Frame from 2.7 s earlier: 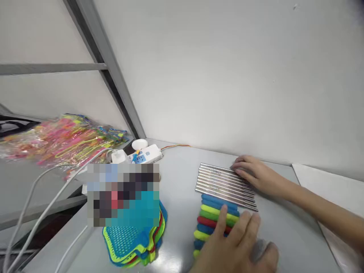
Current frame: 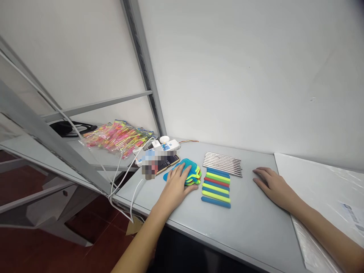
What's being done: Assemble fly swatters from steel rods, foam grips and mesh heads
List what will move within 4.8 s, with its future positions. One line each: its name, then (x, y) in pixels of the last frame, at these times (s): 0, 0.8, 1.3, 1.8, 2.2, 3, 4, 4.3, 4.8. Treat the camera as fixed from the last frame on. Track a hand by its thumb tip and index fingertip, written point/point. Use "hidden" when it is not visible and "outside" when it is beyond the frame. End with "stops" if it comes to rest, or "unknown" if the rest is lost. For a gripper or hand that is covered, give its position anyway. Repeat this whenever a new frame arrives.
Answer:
left hand: (197, 186)/(192, 167) (177, 177)/(170, 165) (183, 175)/(178, 163) (203, 188)/(198, 168) (234, 178)/(226, 176) (227, 206)/(223, 201) (244, 212)/(241, 189) (244, 210)/(241, 186) (245, 206)/(239, 185)
right hand: (256, 179)/(253, 172) (204, 169)/(204, 165) (181, 170)/(183, 162) (215, 189)/(211, 176) (235, 186)/(231, 173) (245, 176)/(243, 173) (229, 160)/(228, 154) (221, 153)/(220, 152) (217, 149)/(218, 152)

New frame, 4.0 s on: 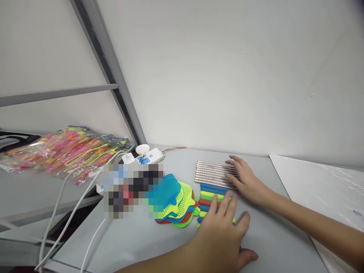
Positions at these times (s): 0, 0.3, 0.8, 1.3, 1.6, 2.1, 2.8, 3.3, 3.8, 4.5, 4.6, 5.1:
blue foam grip: hidden hidden hidden hidden hidden (240, 222) (229, 224) (220, 196) (253, 195) (247, 194) (241, 203) (242, 202)
telescopic steel rod: (218, 162) (218, 162) (217, 160) (218, 152) (251, 171) (279, 204) (275, 212) (261, 230) (281, 229) (278, 211) (274, 212) (262, 209)
left hand: (263, 258)/(250, 214) (263, 252)/(249, 210) (263, 245)/(246, 207) (265, 269)/(245, 235) (259, 257)/(244, 240) (264, 223)/(260, 233) (250, 205)/(259, 214) (221, 175)/(231, 180) (251, 175)/(267, 179) (272, 200)/(271, 204) (266, 208)/(267, 205) (249, 207)/(247, 196)
right hand: (228, 173)/(225, 164) (217, 163)/(215, 160) (211, 158)/(212, 161) (214, 152)/(212, 151) (245, 171)/(241, 172) (271, 177)/(269, 188) (276, 218)/(267, 217) (261, 239)/(252, 227) (277, 232)/(275, 240) (270, 209)/(265, 211) (269, 211)/(268, 218) (262, 213)/(260, 212)

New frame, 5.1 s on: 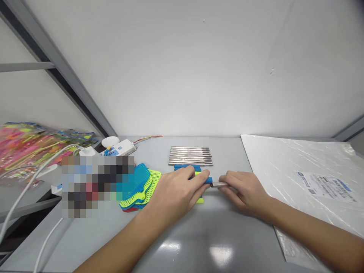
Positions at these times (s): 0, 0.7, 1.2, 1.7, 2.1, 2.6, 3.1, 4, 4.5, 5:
blue foam grip: (207, 181) (217, 195) (209, 185) (214, 193) (217, 194) (193, 168) (134, 163) (173, 201) (193, 221) (195, 228)
telescopic steel rod: (225, 184) (226, 182) (226, 181) (222, 191) (223, 191) (208, 151) (133, 127) (198, 167) (225, 198) (231, 208)
blue mesh swatter head: (133, 182) (133, 182) (133, 182) (133, 182) (133, 182) (133, 182) (143, 192) (260, 187) (289, 224) (290, 224)
left hand: (207, 185)/(208, 176) (213, 198)/(213, 190) (209, 188)/(203, 186) (216, 198)/(212, 192) (218, 199)/(210, 200) (196, 174)/(196, 175) (134, 130)/(142, 141) (194, 173)/(203, 189) (220, 204)/(226, 222) (224, 214)/(230, 230)
right hand: (222, 188)/(222, 187) (219, 190)/(224, 195) (228, 176)/(236, 182) (229, 185)/(231, 195) (226, 186)/(232, 195) (229, 158)/(231, 140) (140, 217)/(126, 194) (239, 162)/(230, 164) (263, 224)/(247, 212) (256, 218)/(255, 211)

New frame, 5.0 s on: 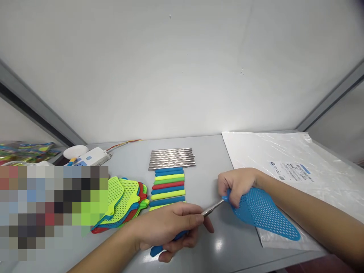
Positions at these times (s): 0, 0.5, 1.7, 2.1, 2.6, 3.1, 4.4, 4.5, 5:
blue foam grip: (175, 238) (174, 234) (166, 219) (166, 221) (166, 228) (168, 228) (168, 236) (168, 237) (165, 239)
telescopic steel rod: (212, 209) (209, 206) (195, 182) (196, 182) (196, 189) (195, 191) (195, 199) (196, 198) (187, 212)
blue mesh swatter head: (265, 214) (257, 227) (212, 159) (213, 157) (216, 155) (217, 157) (220, 168) (219, 166) (216, 168)
left hand: (204, 216)/(212, 232) (202, 212)/(210, 228) (189, 186)/(200, 202) (190, 186)/(202, 201) (191, 191)/(205, 203) (192, 189)/(204, 200) (195, 194)/(204, 209) (194, 193)/(205, 206) (194, 192)/(205, 205)
right hand: (235, 215)/(235, 206) (243, 211)/(239, 207) (214, 169)/(201, 159) (217, 167)/(202, 160) (217, 167)/(203, 162) (215, 173)/(201, 165) (217, 190)/(201, 180) (216, 189)/(201, 180) (211, 200)/(194, 190)

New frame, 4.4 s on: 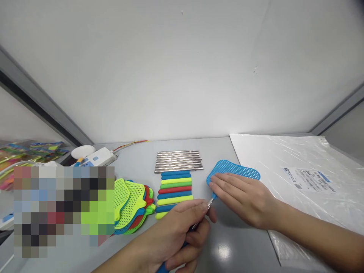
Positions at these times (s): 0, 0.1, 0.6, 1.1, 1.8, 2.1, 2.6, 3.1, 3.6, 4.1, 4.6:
blue foam grip: (177, 250) (178, 251) (174, 252) (169, 254) (168, 255) (170, 256) (163, 258) (171, 256) (165, 257) (167, 256) (164, 264)
telescopic steel rod: (206, 209) (207, 208) (197, 221) (208, 196) (217, 184) (217, 194) (223, 179) (230, 185) (229, 181) (237, 175) (235, 178)
blue mesh swatter head: (232, 174) (231, 172) (227, 174) (240, 153) (257, 136) (264, 139) (270, 125) (282, 133) (282, 126) (298, 117) (292, 119)
left hand: (205, 202)/(216, 221) (205, 201)/(218, 218) (205, 199)/(216, 215) (203, 201)/(208, 218) (204, 202)/(207, 218) (208, 204)/(210, 224) (204, 201)/(207, 221) (203, 208)/(210, 231) (205, 208)/(209, 226) (206, 208)/(208, 227) (208, 209)/(210, 226)
right hand: (231, 200)/(212, 187) (229, 199)/(211, 186) (224, 210)/(204, 197) (233, 175)/(219, 173) (235, 163)/(227, 166) (221, 185)/(210, 180) (229, 165)/(224, 166) (229, 166)/(243, 171) (223, 169)/(232, 169) (233, 157)/(246, 164) (221, 178)/(234, 181)

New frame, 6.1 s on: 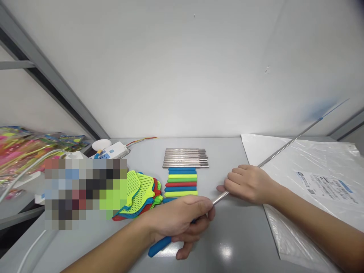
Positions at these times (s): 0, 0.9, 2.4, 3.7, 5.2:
blue foam grip: (167, 240) (198, 198) (192, 185) (207, 199) (198, 187)
telescopic steel rod: (262, 165) (281, 169) (253, 166) (234, 190) (219, 178)
blue mesh swatter head: (334, 109) outside (325, 141) (278, 170) (256, 161)
left hand: (214, 204)/(214, 222) (206, 184)/(199, 198) (199, 177)/(194, 189) (213, 191)/(212, 205) (202, 179)/(201, 192)
right hand: (222, 187)/(236, 190) (222, 182)/(233, 187) (237, 158)/(250, 169) (220, 185)/(233, 194) (247, 154)/(252, 148)

